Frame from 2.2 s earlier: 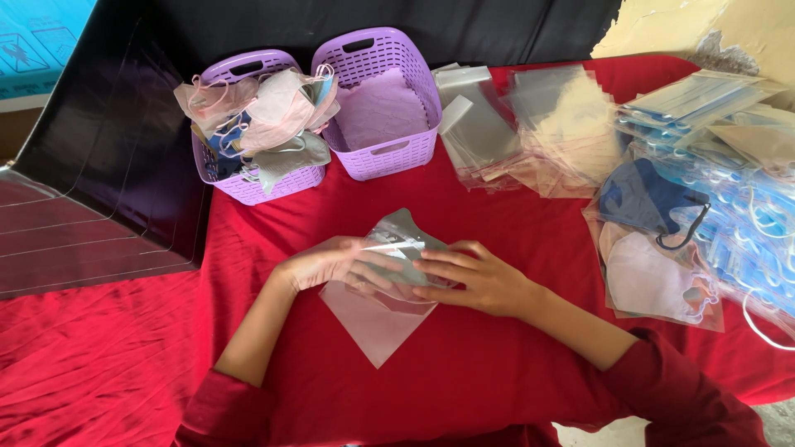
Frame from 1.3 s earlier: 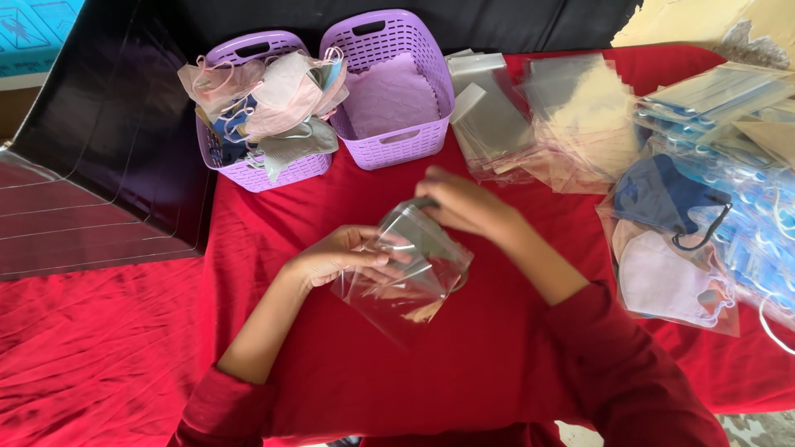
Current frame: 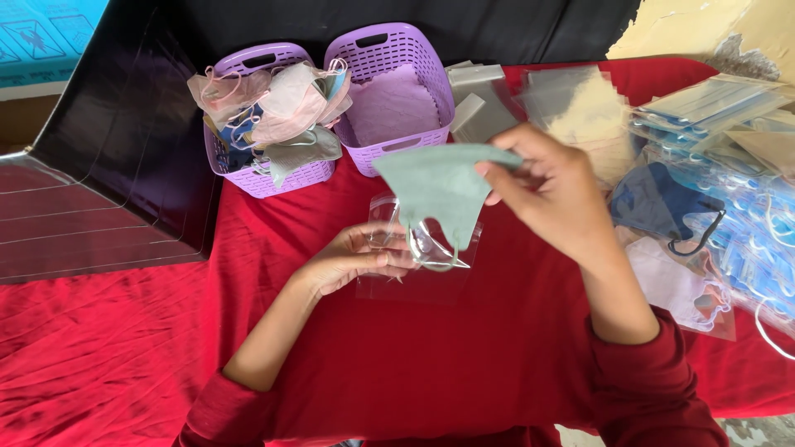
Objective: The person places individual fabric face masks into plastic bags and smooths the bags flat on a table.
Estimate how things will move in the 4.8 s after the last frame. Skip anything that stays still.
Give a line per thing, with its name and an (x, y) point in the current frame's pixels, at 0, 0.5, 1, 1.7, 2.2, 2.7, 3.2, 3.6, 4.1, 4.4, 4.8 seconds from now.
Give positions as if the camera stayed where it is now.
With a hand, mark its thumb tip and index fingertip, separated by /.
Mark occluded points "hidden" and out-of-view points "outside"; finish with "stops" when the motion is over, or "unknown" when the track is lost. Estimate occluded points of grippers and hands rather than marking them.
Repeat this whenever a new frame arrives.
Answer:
gray-green fabric mask: (441, 189) (449, 210) (441, 251) (431, 277) (422, 282) (413, 282) (403, 282) (403, 281) (397, 245) (419, 235) (419, 235)
clear plastic bag: (416, 255) (401, 266) (422, 282) (423, 300) (423, 299) (421, 297) (422, 290) (419, 287) (405, 242) (422, 234) (422, 234)
left hand: (388, 260)/(408, 230) (391, 259)/(409, 231) (402, 271)/(415, 259) (410, 279)/(423, 261) (407, 276)/(418, 258) (410, 271)/(423, 257) (412, 261)/(422, 251) (410, 254)/(420, 242) (387, 223)/(368, 190) (411, 244)/(402, 205) (421, 260)/(410, 219)
right hand: (482, 170)/(492, 172) (478, 199)/(475, 173) (465, 237)/(442, 207) (438, 239)/(427, 233) (431, 242)/(424, 239) (429, 236)/(420, 231) (430, 234)/(422, 224) (426, 232)/(417, 223) (430, 219)/(423, 195) (416, 215)/(399, 188) (418, 240)/(419, 200)

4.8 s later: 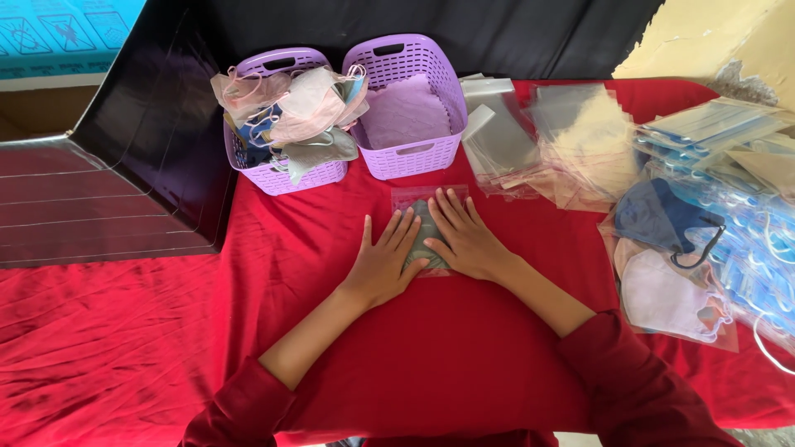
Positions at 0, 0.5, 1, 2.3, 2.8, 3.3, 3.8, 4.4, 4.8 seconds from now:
gray-green fabric mask: (425, 238) (425, 238) (603, 174) (761, 155) stops
clear plastic bag: (430, 232) (434, 228) (614, 168) (767, 157) stops
pinkish-white fabric mask: (311, 97) (311, 97) (311, 97) (311, 97) (311, 97) (317, 96) (421, 109) (496, 288) (496, 288)
left hand: (428, 260)/(419, 221) (427, 258)/(417, 216) (428, 258)/(415, 211) (428, 258)/(410, 215) (336, 143)/(334, 136) (307, 119)/(303, 107) (374, 91)/(380, 89) (439, 242)/(443, 225) (473, 291)/(463, 245)
right hand: (425, 241)/(428, 203) (454, 212)/(464, 186) (651, 159)/(684, 118) (446, 256)/(443, 219) (446, 254)/(443, 220) (448, 255)/(444, 220) (458, 244)/(452, 215) (580, 188)/(587, 169) (584, 186)/(585, 188)

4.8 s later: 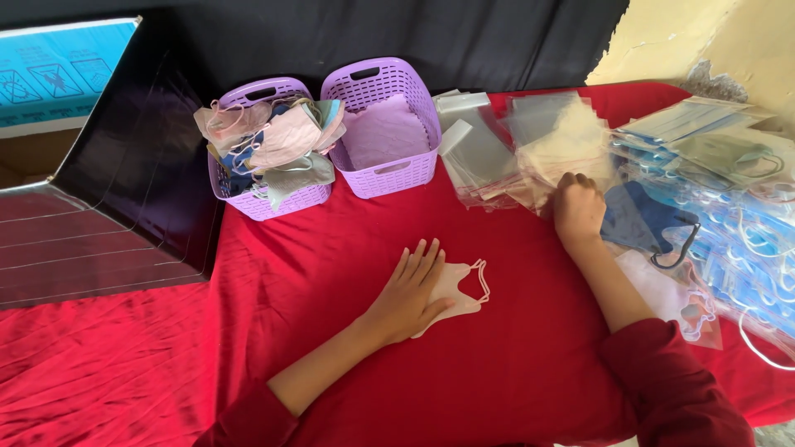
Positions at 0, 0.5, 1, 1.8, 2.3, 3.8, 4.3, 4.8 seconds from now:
pinkish-white fabric mask: (437, 292) (437, 292) (437, 292) (437, 292) (437, 292) (437, 222) (429, 200) (422, 183)
clear plastic bag: hidden (493, 159) (391, 296) (399, 270) (395, 262) (393, 296) (404, 288) (417, 286)
left hand: (455, 301)/(444, 256) (395, 240)/(429, 242) (346, 218)/(411, 243) (393, 252)/(412, 247) (388, 248)/(395, 241) (390, 272)/(380, 266) (393, 268)/(396, 246) (402, 274)/(406, 246)
right hand: (564, 190)/(565, 193) (493, 210)/(489, 211) (430, 291)/(436, 294) (441, 260)/(442, 271) (442, 269)/(440, 256) (485, 215)/(487, 206) (477, 198)/(481, 177) (470, 194)/(483, 178)

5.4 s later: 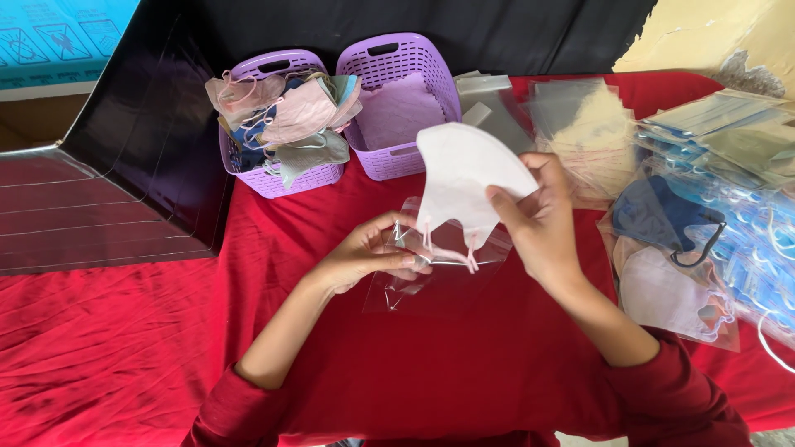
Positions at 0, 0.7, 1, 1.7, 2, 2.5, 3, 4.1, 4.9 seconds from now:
pinkish-white fabric mask: (468, 178) (450, 219) (459, 227) (452, 262) (439, 285) (422, 289) (413, 288) (422, 280) (676, 99)
clear plastic bag: (432, 263) (428, 273) (418, 269) (425, 298) (428, 305) (427, 294) (422, 287) (423, 285) (692, 114)
left hand: (414, 263)/(425, 229) (416, 259)/(425, 232) (414, 255)/(425, 232) (426, 278)/(440, 258) (423, 272)/(431, 258) (425, 261)/(432, 246) (424, 252)/(429, 235) (423, 254)/(416, 219) (383, 219)/(387, 201)
right hand: (497, 188)/(518, 166) (469, 226)/(473, 182) (482, 231)/(475, 193) (460, 245)/(449, 223) (445, 259)/(438, 238) (440, 256)/(436, 242) (442, 259)/(436, 253) (423, 262)/(425, 224) (764, 126)/(779, 110)

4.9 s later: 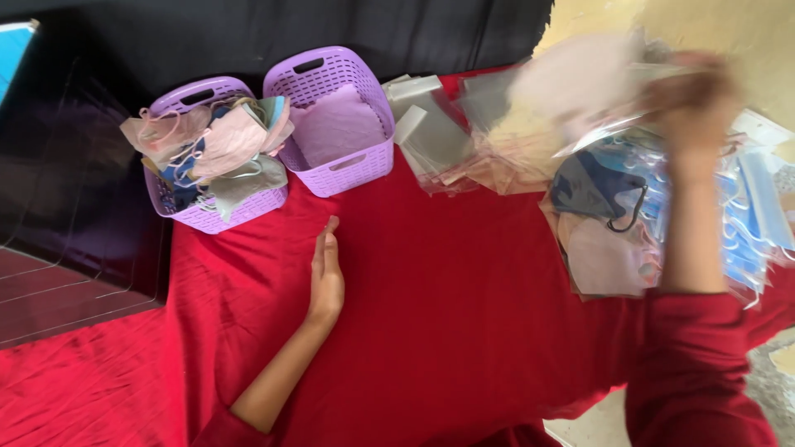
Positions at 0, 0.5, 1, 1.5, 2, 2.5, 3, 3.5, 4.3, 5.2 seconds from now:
pinkish-white fabric mask: (581, 81) (630, 96) (700, 119) (700, 119) (700, 119) (700, 119) (700, 119) (700, 119) (700, 119) hidden
clear plastic bag: (596, 93) (640, 107) (700, 125) (700, 125) (700, 125) (700, 125) (700, 125) (700, 125) (700, 125) hidden
pink fabric mask: (231, 142) (231, 142) (231, 142) (231, 142) (237, 126) (207, 121) (363, 236) (376, 271) stops
clear plastic bag: hidden hidden hidden hidden hidden hidden hidden hidden (433, 142) (352, 319)
left hand: (329, 237)/(333, 218) (337, 240)/(340, 221) (369, 253)/(356, 226) (294, 174)/(274, 140) (246, 149)/(242, 146) (207, 118)/(198, 119) (375, 240)/(379, 236) (419, 311)/(407, 254) (322, 240)/(383, 237) (350, 284)/(363, 246)

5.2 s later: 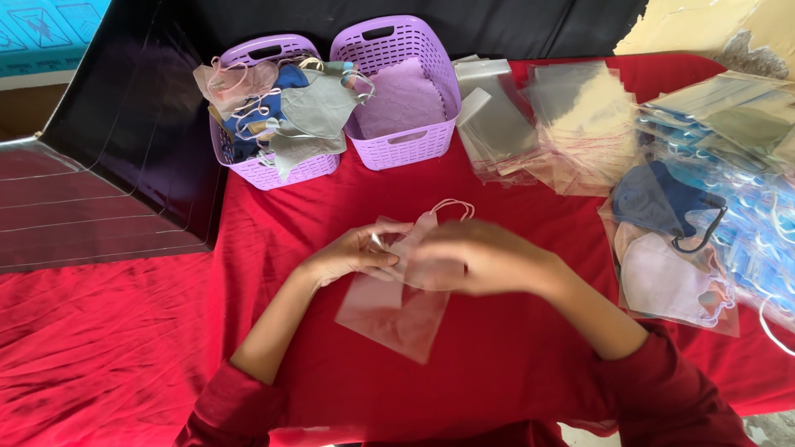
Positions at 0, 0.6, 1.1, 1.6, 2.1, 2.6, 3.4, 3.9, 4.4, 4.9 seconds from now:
pink fabric mask: (425, 256) (425, 256) (425, 256) (470, 170) (438, 200) (429, 224) (430, 256) (432, 276) (439, 284) (437, 299)
clear plastic bag: (395, 298) (397, 290) (386, 281) (391, 277) (396, 282) (400, 286) (399, 296) (405, 301) (410, 309) (406, 321)
left hand: (396, 263)/(413, 227) (391, 267)/(404, 241) (381, 249)/(391, 244) (386, 257)/(397, 242) (388, 265)/(401, 247) (394, 263)/(406, 244) (402, 264)/(411, 248) (408, 269)/(416, 262) (409, 272)/(417, 270) (416, 287)/(420, 286)
right hand: (430, 287)/(416, 264) (442, 300)/(445, 263) (449, 261)/(446, 255) (518, 177)/(509, 172) (473, 212)/(463, 193) (464, 230)/(449, 200) (446, 238)/(437, 228) (442, 256)/(433, 253) (440, 249)/(438, 256) (422, 260)/(423, 260)

